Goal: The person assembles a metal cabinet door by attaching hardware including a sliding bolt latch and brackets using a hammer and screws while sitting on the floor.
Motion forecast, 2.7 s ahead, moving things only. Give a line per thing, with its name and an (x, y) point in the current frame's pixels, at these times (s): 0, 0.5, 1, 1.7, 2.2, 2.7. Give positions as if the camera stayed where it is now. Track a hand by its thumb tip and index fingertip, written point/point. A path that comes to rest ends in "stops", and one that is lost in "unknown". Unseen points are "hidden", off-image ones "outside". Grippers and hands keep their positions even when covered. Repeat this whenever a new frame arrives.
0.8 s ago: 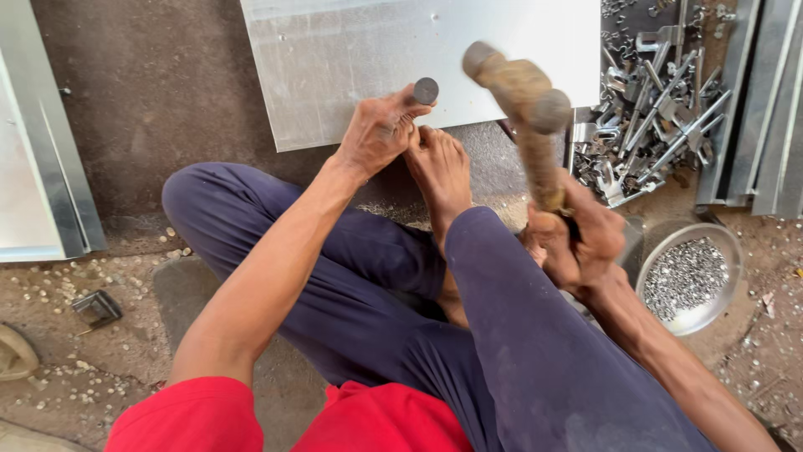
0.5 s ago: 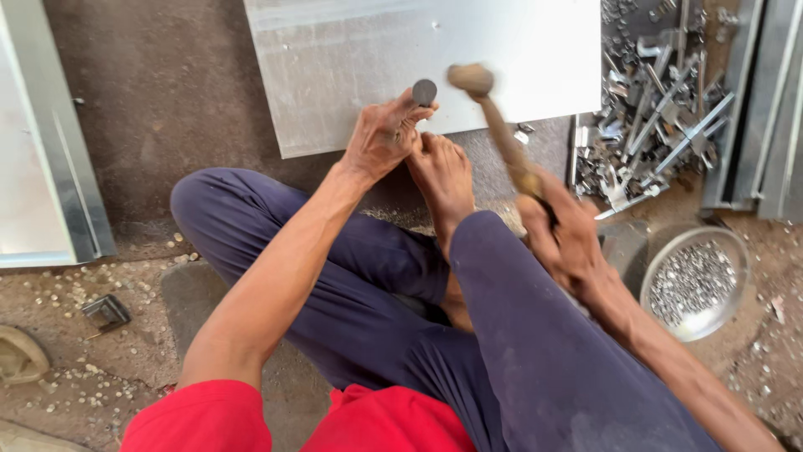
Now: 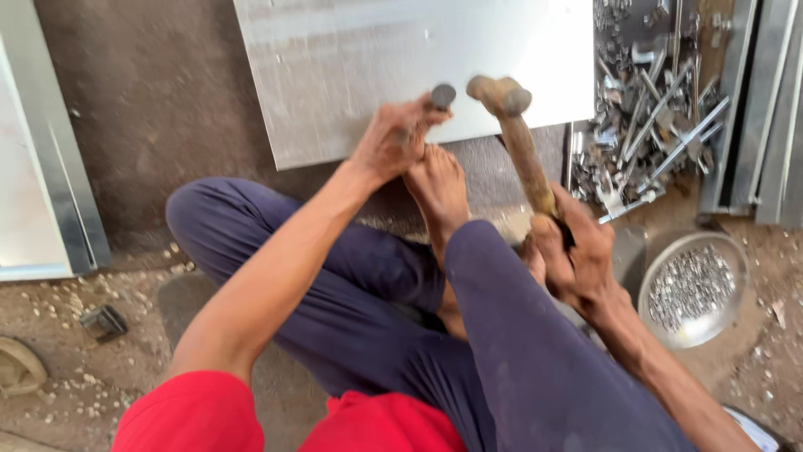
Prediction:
wooden-handled ball-peen hammer: (519, 146) (494, 129) (542, 143) (532, 146) (531, 119) (563, 135)
round steel punch: (437, 103) (436, 100) (420, 107) (466, 71) (470, 78) (464, 78)
left hand: (436, 114)/(445, 99) (441, 106)/(448, 94) (425, 120)/(425, 104) (471, 87)/(472, 79) (472, 90)/(472, 79) (472, 92)/(470, 88)
right hand: (542, 218)/(544, 180) (530, 206)/(529, 182) (555, 224)/(559, 188) (541, 209)/(538, 189) (547, 193)/(541, 167) (562, 213)/(564, 179)

